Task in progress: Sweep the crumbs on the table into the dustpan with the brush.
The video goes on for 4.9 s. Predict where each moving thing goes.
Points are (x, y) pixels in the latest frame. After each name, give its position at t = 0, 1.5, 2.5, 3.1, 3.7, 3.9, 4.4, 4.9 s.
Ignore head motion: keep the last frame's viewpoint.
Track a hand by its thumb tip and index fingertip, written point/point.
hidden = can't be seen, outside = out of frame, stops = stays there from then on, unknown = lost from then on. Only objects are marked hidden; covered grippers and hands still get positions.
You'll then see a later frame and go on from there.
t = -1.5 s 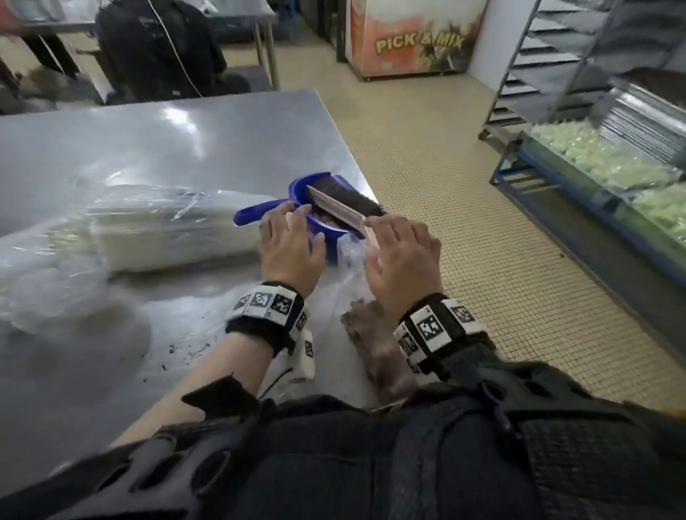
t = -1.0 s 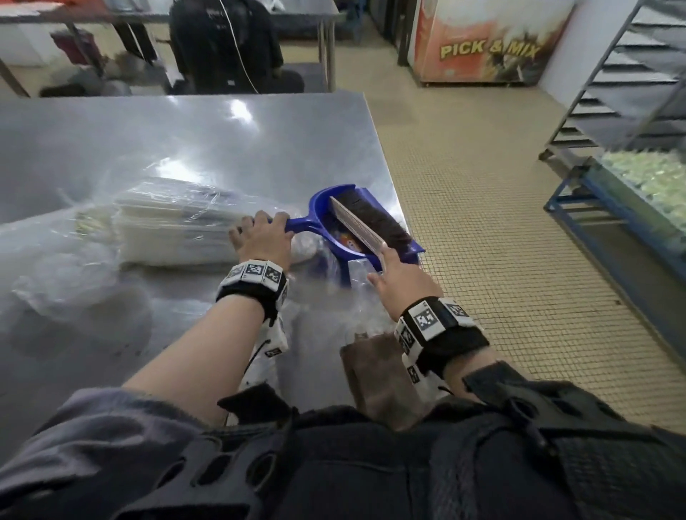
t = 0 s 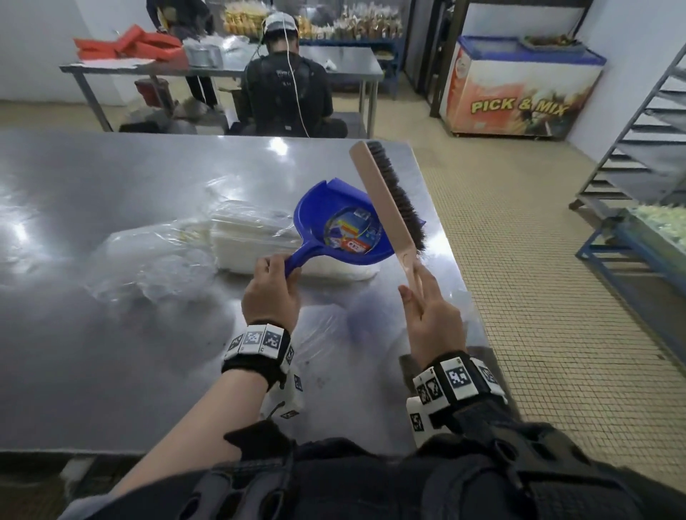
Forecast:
blue dustpan: (343, 226) (175, 435) outside outside outside outside outside outside
pink hand brush: (390, 206) (333, 437) (344, 499) (297, 466) (310, 424) (277, 418) (236, 407) (207, 453)
left hand: (298, 271)/(286, 264) outside outside outside outside outside outside outside
right hand: (401, 287)/(417, 260) (351, 507)/(357, 479) outside outside/(316, 505) (317, 493)/(335, 467) (288, 484)/(301, 456) (257, 464)/(274, 434) outside/(243, 502)

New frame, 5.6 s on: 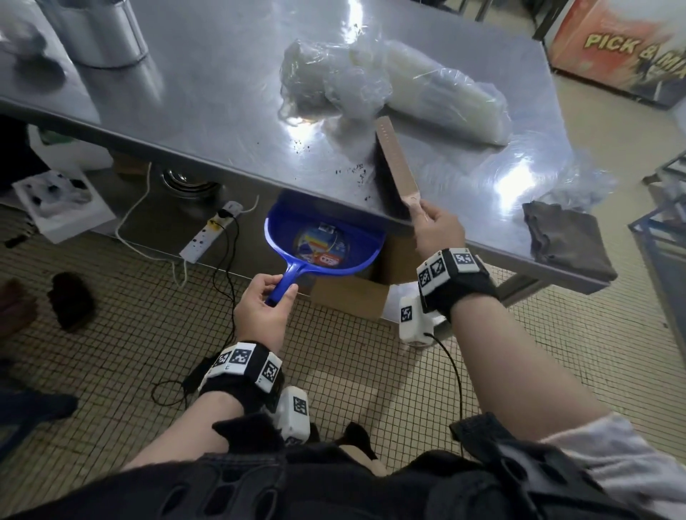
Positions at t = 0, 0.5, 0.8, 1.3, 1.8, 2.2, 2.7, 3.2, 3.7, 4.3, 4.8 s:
blue dustpan: (319, 239) (297, 234) (294, 230) (282, 229) (264, 227) (244, 219) (219, 212) (196, 210) (314, 246) (416, 281) (560, 419)
pink hand brush: (398, 165) (328, 206) (425, 157) (335, 190) (332, 149) (266, 177) (299, 128) (203, 182) (474, 181) (432, 250) (587, 444)
left hand: (294, 286)/(285, 281) (279, 278)/(269, 274) (269, 272)/(259, 269) (259, 269)/(249, 267) (242, 262)/(231, 260) (229, 249)/(219, 248) (199, 242)/(188, 243) (185, 242)/(174, 244) (281, 280)/(274, 278) (384, 307)/(376, 303) (516, 416)/(511, 407)
right hand: (415, 199)/(411, 198) (363, 264)/(362, 246) (434, 202)/(435, 195) (362, 247)/(362, 232) (356, 193)/(357, 183) (305, 221)/(307, 210) (321, 170)/(324, 163) (257, 223)/(257, 212) (472, 233)/(482, 229) (466, 327)/(461, 312) outside

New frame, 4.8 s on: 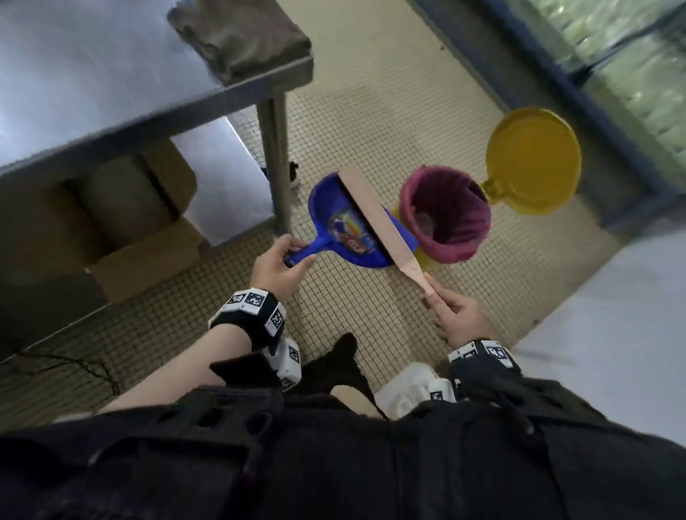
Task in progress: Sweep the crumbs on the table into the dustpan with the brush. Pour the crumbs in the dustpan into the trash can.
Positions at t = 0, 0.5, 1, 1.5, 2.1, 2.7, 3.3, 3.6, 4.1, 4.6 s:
blue dustpan: (347, 227) (466, 159) (485, 140) (506, 139) (501, 138) (482, 129) (492, 141) (491, 129) (488, 126) (494, 134)
pink hand brush: (381, 225) (501, 180) (515, 184) (477, 197) (508, 187) (460, 211) (500, 173) (478, 194) (486, 236) (492, 155)
left hand: (317, 256)/(309, 252) (448, 177)/(437, 170) (466, 154)/(466, 149) (479, 153)/(482, 145) (484, 146)/(485, 139) (474, 142)/(472, 136) (483, 147)/(481, 138) (488, 138)/(483, 130) (475, 133)/(472, 124) (479, 125)/(474, 120)
right hand: (428, 291)/(424, 275) (534, 230)/(537, 220) (535, 217)/(537, 213) (504, 222)/(500, 221) (533, 216)/(529, 211) (495, 238)/(488, 233) (520, 205)/(518, 199) (494, 219)/(494, 216) (499, 251)/(498, 253) (496, 181)/(500, 181)

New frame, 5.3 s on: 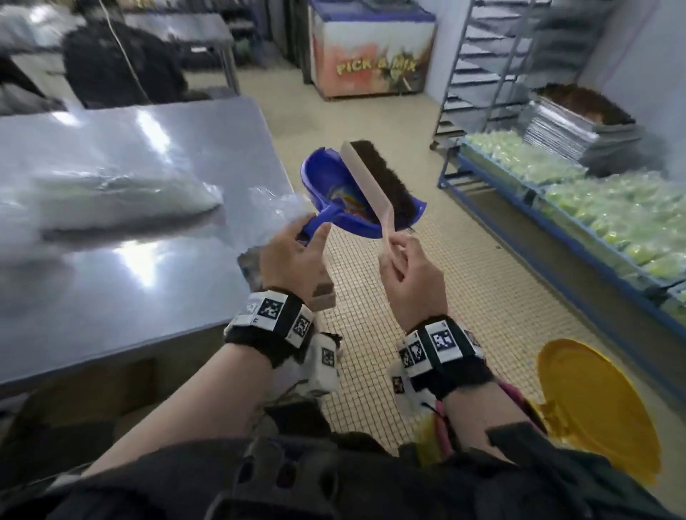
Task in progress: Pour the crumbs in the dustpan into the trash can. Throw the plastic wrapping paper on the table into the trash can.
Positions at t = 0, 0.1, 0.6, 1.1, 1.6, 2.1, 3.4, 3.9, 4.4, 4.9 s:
blue dustpan: (343, 198) (306, 173) (230, 165) (236, 176) (242, 182) stops
pink hand brush: (377, 189) (332, 158) (244, 148) (249, 166) stops
crumpled clear plastic wrap: (277, 212) (277, 212) (277, 212) (277, 212) (277, 212) (277, 212) (212, 257) (440, 396) (508, 434) (503, 412)
crumpled clear plastic wrap: hidden outside outside outside outside outside (78, 211) (367, 314) (480, 387) (495, 391)
left hand: (327, 221)/(317, 210) (280, 191)/(272, 183) (201, 153)/(200, 157) (213, 181)/(209, 177) (199, 191)/(196, 185) (139, 289)/(110, 275) (82, 232)/(77, 200) (369, 325)/(363, 288) (481, 379)/(475, 358) (487, 382)/(490, 381)
right hand: (382, 254)/(389, 240) (341, 217)/(348, 202) (240, 158)/(250, 154) (237, 169)/(260, 158) (242, 221)/(268, 198) (150, 253)/(189, 220) (105, 247)/(171, 222) (422, 384)/(470, 377) (523, 422)/(532, 435) (517, 418)/(523, 422)

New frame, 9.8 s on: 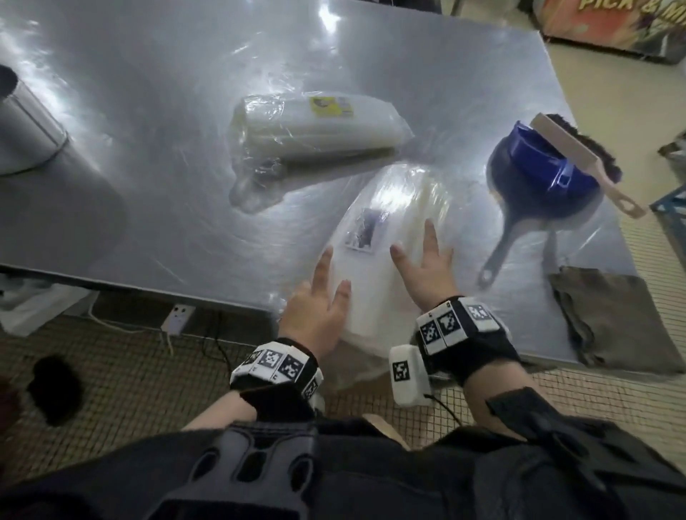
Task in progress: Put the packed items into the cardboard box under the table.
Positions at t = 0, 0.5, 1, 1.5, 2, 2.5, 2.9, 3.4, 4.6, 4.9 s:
large plastic-wrapped pack: (381, 252) (408, 268) (518, 231) (468, 160) (443, 147) (576, 308) outside (418, 420) (396, 402) (396, 402)
left hand: (345, 281)/(328, 245) (377, 297)/(351, 266) (511, 199)/(442, 98) (464, 120)/(420, 47) (427, 158)/(408, 30) (514, 300)/(507, 177) (530, 514)/(514, 408) (391, 404)/(389, 377) (374, 378)/(370, 346) (361, 315)/(353, 278)
right hand: (393, 243)/(430, 217) (407, 295)/(438, 249) (580, 193)/(593, 116) (495, 122)/(528, 70) (455, 148)/(523, 69) (548, 302)/(645, 232) (559, 495)/(607, 444) (422, 402)/(436, 389) (402, 390)/(403, 361) (406, 320)/(413, 288)

